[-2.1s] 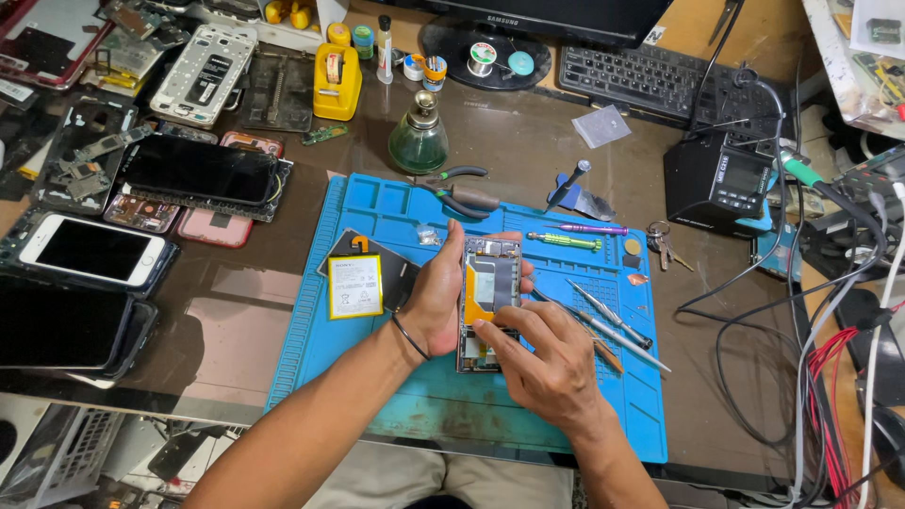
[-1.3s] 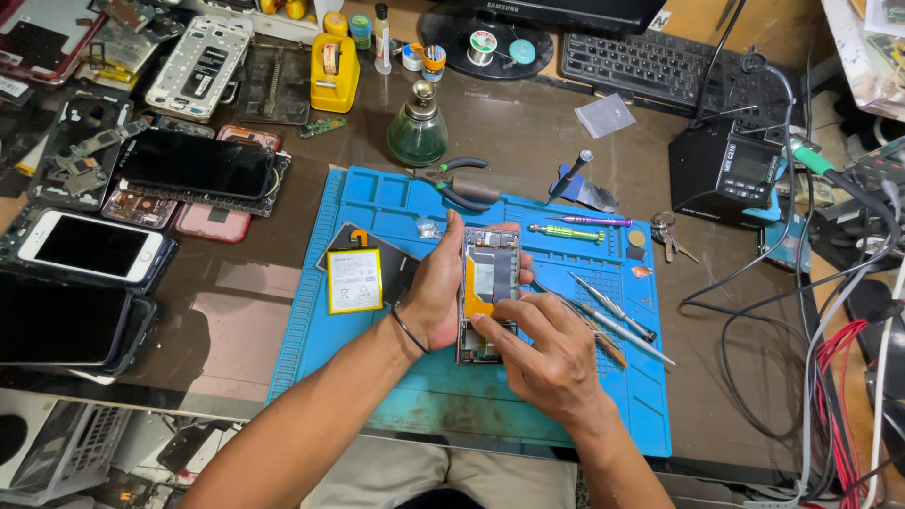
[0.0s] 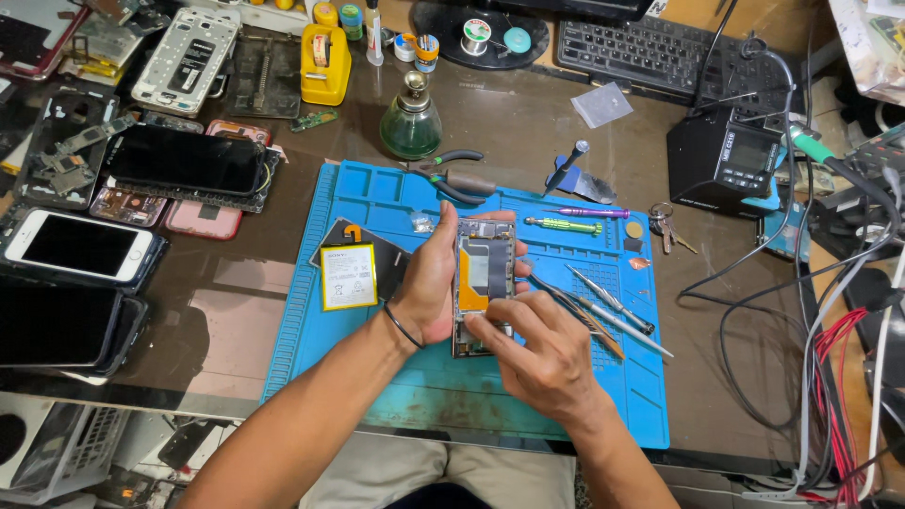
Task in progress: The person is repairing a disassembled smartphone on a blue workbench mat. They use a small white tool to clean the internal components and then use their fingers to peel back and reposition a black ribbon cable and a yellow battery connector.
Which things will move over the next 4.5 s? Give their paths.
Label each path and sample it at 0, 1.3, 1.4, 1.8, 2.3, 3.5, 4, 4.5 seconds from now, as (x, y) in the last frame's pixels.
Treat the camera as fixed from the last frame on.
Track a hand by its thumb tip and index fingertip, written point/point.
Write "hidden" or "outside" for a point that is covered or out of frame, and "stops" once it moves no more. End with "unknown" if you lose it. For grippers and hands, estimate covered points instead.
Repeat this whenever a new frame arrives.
small black-bristled cleaning brush: (581, 320) (556, 293) (555, 293) (555, 290) (539, 246) (489, 271) (495, 272) (493, 303)
left hand: (444, 211)/(516, 221) (425, 195)/(502, 194) (431, 199)/(505, 198) (446, 207)/(512, 209) (432, 207)/(513, 207) (457, 215)/(528, 216) (437, 204)/(529, 209) (438, 205)/(528, 209)
right hand: (498, 329)/(473, 329) (567, 312)/(576, 310) (563, 319)/(575, 314) (559, 303)/(571, 305) (545, 275)/(544, 257) (500, 301)/(494, 278) (514, 303)/(506, 280) (516, 332)/(507, 311)

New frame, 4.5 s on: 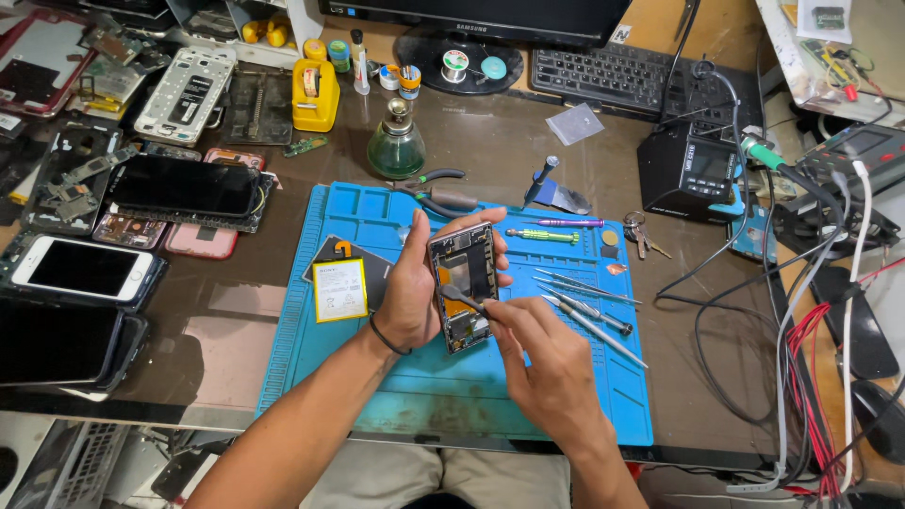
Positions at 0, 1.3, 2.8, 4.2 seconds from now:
small black-bristled cleaning brush: (474, 305) (498, 322) (476, 272) (571, 293)
left hand: (421, 218)/(504, 221) (420, 223)/(504, 224) (413, 230)/(501, 228) (429, 235)/(492, 226)
right hand: (498, 334)/(489, 314) (519, 345)/(507, 331) (497, 293)/(483, 274) (581, 327)/(588, 327)

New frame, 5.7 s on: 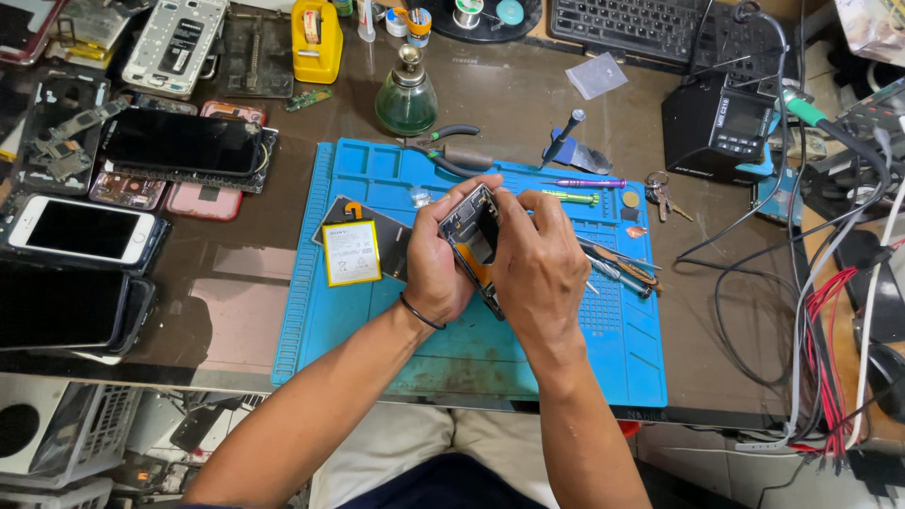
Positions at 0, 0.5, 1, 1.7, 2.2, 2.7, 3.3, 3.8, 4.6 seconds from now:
silver-white precision knife: (588, 286) (575, 296) (590, 290) (583, 291) (572, 302) (579, 306) (581, 311) hidden hidden
left hand: (447, 205)/(490, 180) (447, 206)/(488, 185) (450, 207)/(494, 181) (450, 208)/(494, 185) (451, 208)/(497, 186) (453, 212)/(499, 193) (459, 211)/(504, 195) stops
right hand: (510, 215)/(500, 205) (504, 224)/(492, 208) (519, 216)/(507, 204) (510, 218)/(498, 204) (503, 233)/(485, 215) (502, 241)/(485, 223) (504, 244)/(484, 226) (499, 251)/(476, 228) (496, 254)/(468, 230)

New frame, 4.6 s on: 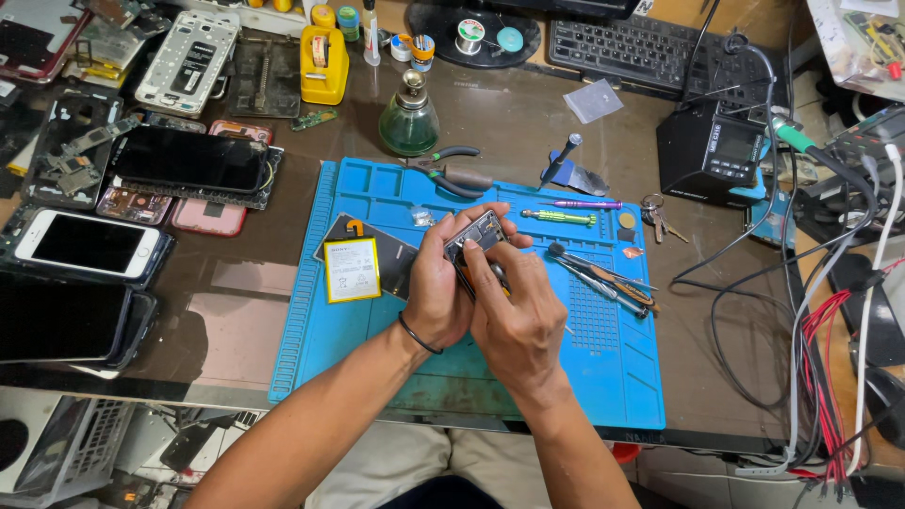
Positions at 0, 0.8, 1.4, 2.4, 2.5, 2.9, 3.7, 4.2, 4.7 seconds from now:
opened smartphone with orange flex cable: (477, 252) (480, 258) (488, 283) (478, 252) (479, 253) (477, 253) (489, 299) (497, 298) (495, 275)
silver-white precision knife: hidden (583, 318) hidden hidden hidden hidden hidden (555, 292) (588, 323)
left hand: (449, 225)/(504, 214) (452, 225)/(506, 213) (449, 220)/(507, 217) (447, 221)/(497, 211) (449, 221)/(500, 212) (447, 221)/(505, 212) (439, 216)/(520, 228) (445, 215)/(527, 231) (424, 206)/(503, 204)
right hand: (494, 274)/(467, 251) (515, 263)/(488, 243) (522, 252)/(514, 240) (492, 264)/(480, 258) (498, 259)/(491, 253) (491, 264)/(482, 258) (521, 276)/(494, 233) (516, 280)/(517, 268) (565, 308)/(545, 295)

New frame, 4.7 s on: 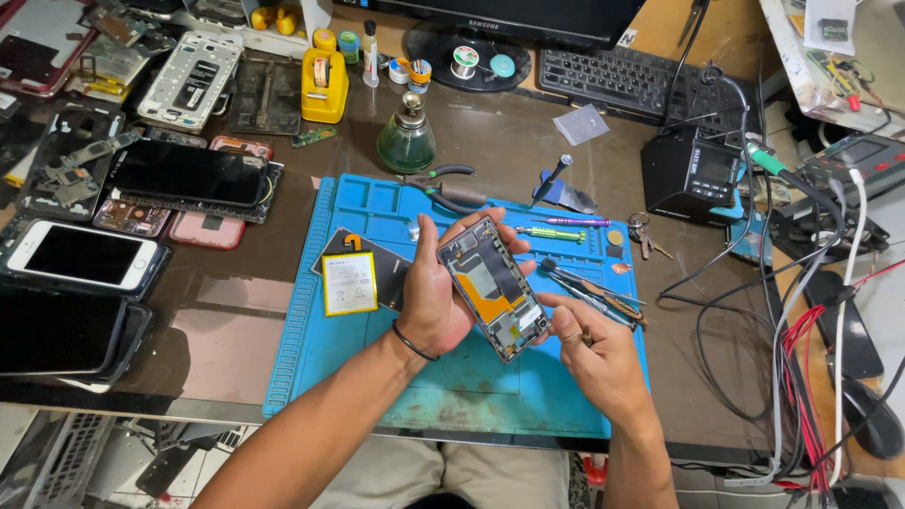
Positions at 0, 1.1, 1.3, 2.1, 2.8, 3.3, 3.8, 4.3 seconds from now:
opened smartphone with orange flex cable: (493, 288) (504, 258) (489, 242) (469, 238) (454, 350) stops
silver-white precision knife: (583, 335) (644, 283) (564, 335) (597, 387) (548, 426) (524, 432) stops
left hand: (426, 222)/(502, 221) (481, 234)/(548, 246) (458, 219)/(526, 224) (436, 245)/(506, 235) (499, 398)/(459, 316) (495, 395)/(453, 322) (489, 384)/(454, 318) (487, 384)/(453, 318)
right hand: (560, 320)/(540, 309) (594, 294)/(630, 247) (553, 347)/(548, 335) (578, 385)/(583, 338) (524, 406)/(521, 379) (505, 414)/(504, 390) stops

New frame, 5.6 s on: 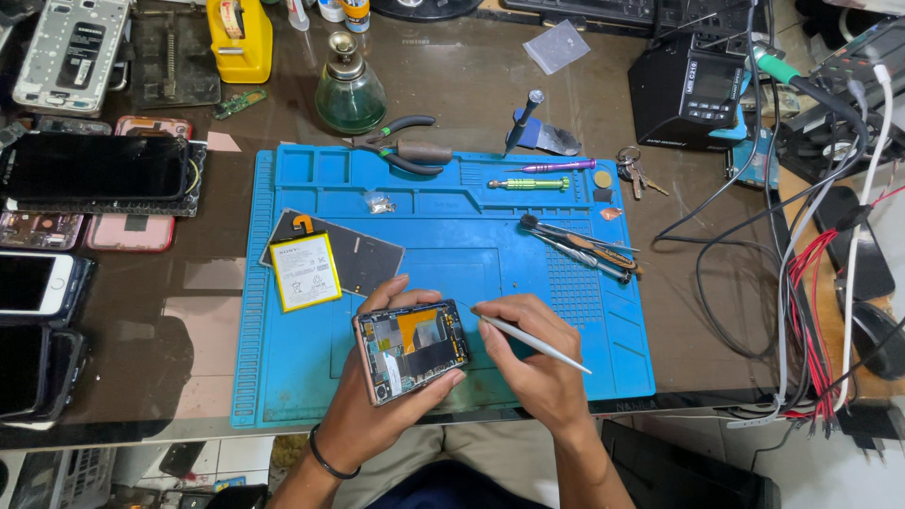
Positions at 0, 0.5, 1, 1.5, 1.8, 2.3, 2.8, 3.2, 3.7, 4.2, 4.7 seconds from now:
opened smartphone with orange flex cable: (412, 349) (396, 325) (396, 323) (401, 327) (404, 332) (406, 338) (412, 345) (413, 352) (415, 353) (410, 350) (406, 344)
silver-white precision knife: (532, 341) (539, 329) (538, 327) (538, 334) (540, 334) (541, 333) (538, 332) (537, 337) (536, 363) (548, 346) (539, 333)
left hand: (457, 380)/(432, 311) (441, 375)/(399, 268) (441, 374)/(400, 266) (445, 378)/(405, 270) (449, 381)/(406, 270) (450, 386)/(408, 274) (454, 387)/(428, 300) (456, 392)/(435, 316) (457, 388)/(444, 333) (455, 388)/(440, 322) (452, 388)/(415, 285)
right hand: (484, 330)/(478, 321) (487, 326)/(480, 320) (486, 327)/(482, 322) (488, 334)/(482, 327) (489, 334)/(484, 328) (489, 332)/(484, 326) (490, 329)/(486, 323) (490, 334)/(487, 324) (491, 352)/(485, 343) (499, 339)/(494, 327) (490, 333)/(484, 325)

